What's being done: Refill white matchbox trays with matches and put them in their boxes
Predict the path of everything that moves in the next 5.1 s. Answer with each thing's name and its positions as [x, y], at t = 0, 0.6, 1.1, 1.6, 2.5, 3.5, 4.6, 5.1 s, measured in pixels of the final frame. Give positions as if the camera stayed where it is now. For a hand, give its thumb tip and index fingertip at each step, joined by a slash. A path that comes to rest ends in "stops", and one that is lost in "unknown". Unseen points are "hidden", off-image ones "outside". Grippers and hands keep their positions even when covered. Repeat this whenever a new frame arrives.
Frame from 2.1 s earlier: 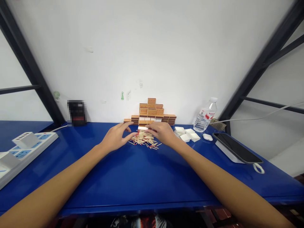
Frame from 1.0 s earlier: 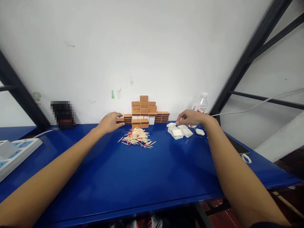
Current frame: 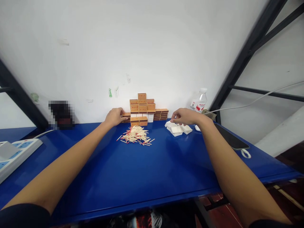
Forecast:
orange matchbox sleeve: [126, 114] [121, 117] [114, 126] [126, 129] [160, 111] [157, 109] stops
white matchbox tray: hidden hidden hidden hidden [128, 130] [129, 130] [147, 127] [147, 127]
orange matchbox sleeve: [126, 117] [122, 120] [115, 134] hidden hidden hidden [115, 134] [114, 129]
left hand: [127, 119]/[124, 115] [124, 123]/[119, 121] [118, 132]/[115, 128] [130, 136]/[127, 129] [129, 134]/[127, 129] [130, 135]/[127, 127] [118, 137]/[118, 132] [117, 132]/[116, 120]
right hand: [170, 123]/[173, 123] [169, 122]/[172, 122] [157, 122]/[159, 123] [134, 127]/[136, 125] [163, 110]/[164, 108] [159, 106]/[161, 108] [150, 127]/[151, 129] [150, 127]/[151, 128]

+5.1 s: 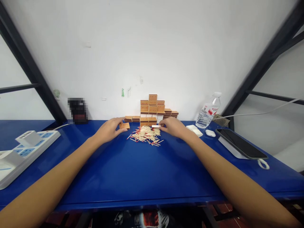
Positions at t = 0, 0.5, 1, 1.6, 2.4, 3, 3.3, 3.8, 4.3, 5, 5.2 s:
white matchbox tray: [156, 127] [155, 126] [160, 120] [183, 125] [171, 134] [184, 126] hidden hidden hidden hidden hidden
orange matchbox sleeve: [124, 126] [126, 124] [127, 124] [131, 126] [131, 126] [131, 127] [131, 127] [131, 127] [135, 128] [138, 130] [141, 127]
left hand: [127, 129]/[127, 118] [128, 128]/[128, 117] [129, 128]/[129, 117] [133, 131]/[134, 118] [133, 131]/[134, 119] [133, 131]/[135, 119] [133, 131]/[135, 118] [133, 131]/[135, 118] [137, 133]/[138, 120] [140, 135]/[141, 121] [140, 135]/[140, 120]
right hand: [160, 127]/[160, 128] [159, 127]/[159, 127] [164, 123]/[164, 124] [186, 125]/[191, 127] [168, 139]/[170, 133] [180, 124]/[193, 126] [175, 128]/[176, 128] [172, 135]/[171, 136] [147, 127]/[147, 129] [142, 127]/[145, 132] [144, 127]/[147, 131]

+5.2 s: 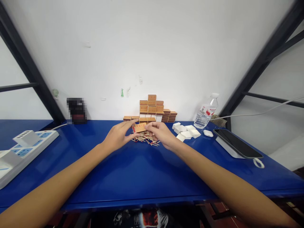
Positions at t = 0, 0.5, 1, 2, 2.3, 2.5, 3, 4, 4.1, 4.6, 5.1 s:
orange matchbox sleeve: [141, 127] [151, 122] [189, 120] [174, 110] stops
white matchbox tray: [134, 129] [137, 126] [137, 127] [137, 128] [141, 130] [144, 127] [152, 124] [158, 118] [169, 118] [192, 126] [193, 127]
left hand: [140, 135]/[140, 120] [138, 131]/[136, 118] [136, 132]/[135, 120] [137, 134]/[137, 120] [141, 136]/[141, 123] [140, 134]/[139, 123] [135, 130]/[135, 121] [130, 129]/[131, 123] [131, 130]/[130, 125] [131, 131]/[131, 127] [129, 118]/[127, 112]
right hand: [144, 127]/[146, 131] [155, 121]/[158, 124] [189, 120]/[198, 122] [170, 108]/[173, 112] [142, 126]/[148, 134] [146, 123]/[152, 131] [154, 125]/[156, 127] [162, 120]/[163, 121] [172, 118]/[174, 120] [195, 126]/[201, 129] [195, 122]/[200, 123]

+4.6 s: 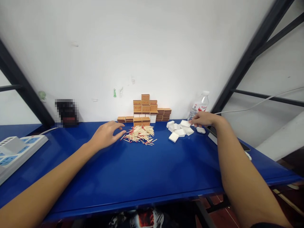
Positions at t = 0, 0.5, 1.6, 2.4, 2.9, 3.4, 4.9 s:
orange matchbox sleeve: [122, 118] [122, 118] [133, 130] [154, 117] [170, 108] [161, 107] [161, 107]
white matchbox tray: hidden hidden [125, 132] [133, 128] [135, 128] [135, 129] [146, 123]
left hand: [125, 131]/[125, 127] [123, 118]/[120, 112] [136, 134]/[137, 127] [133, 133]/[132, 127] [134, 134]/[132, 127] [135, 135]/[133, 128] [132, 133]/[131, 127]
right hand: [188, 123]/[194, 126] [188, 119]/[193, 121] [138, 132]/[138, 133] [155, 117]/[157, 120] [172, 107]/[174, 111] [163, 108]/[165, 111] [148, 125]/[150, 126]

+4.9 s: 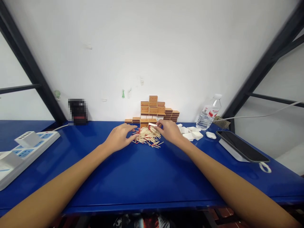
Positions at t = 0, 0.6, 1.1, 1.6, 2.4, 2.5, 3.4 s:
white matchbox tray: [153, 125] [152, 125] [171, 116] [192, 130] [192, 130] [192, 130] hidden
orange matchbox sleeve: [128, 120] [128, 120] [128, 120] [128, 120] [129, 121] [128, 121] [142, 132]
left hand: [138, 135]/[138, 128] [137, 134]/[137, 128] [135, 132]/[135, 126] [127, 123]/[125, 118] [130, 124]/[127, 120] [130, 125]/[127, 121] [143, 136]/[141, 129]
right hand: [155, 127]/[157, 128] [155, 127]/[157, 127] [173, 115]/[176, 117] unknown

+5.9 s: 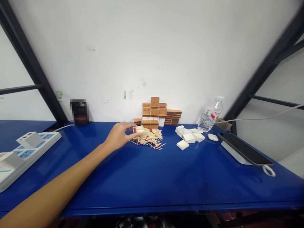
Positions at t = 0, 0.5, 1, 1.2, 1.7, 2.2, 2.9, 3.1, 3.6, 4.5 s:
white matchbox tray: [139, 129] [139, 130] [139, 130] [141, 132] [144, 132] [155, 124] [152, 128] [151, 127] [153, 126] [181, 131]
left hand: [140, 133]/[138, 129] [140, 134]/[137, 127] [141, 135]/[139, 129] [142, 138]/[140, 129] [145, 139]/[144, 128] [143, 136]/[141, 128] [142, 137]/[141, 132] stops

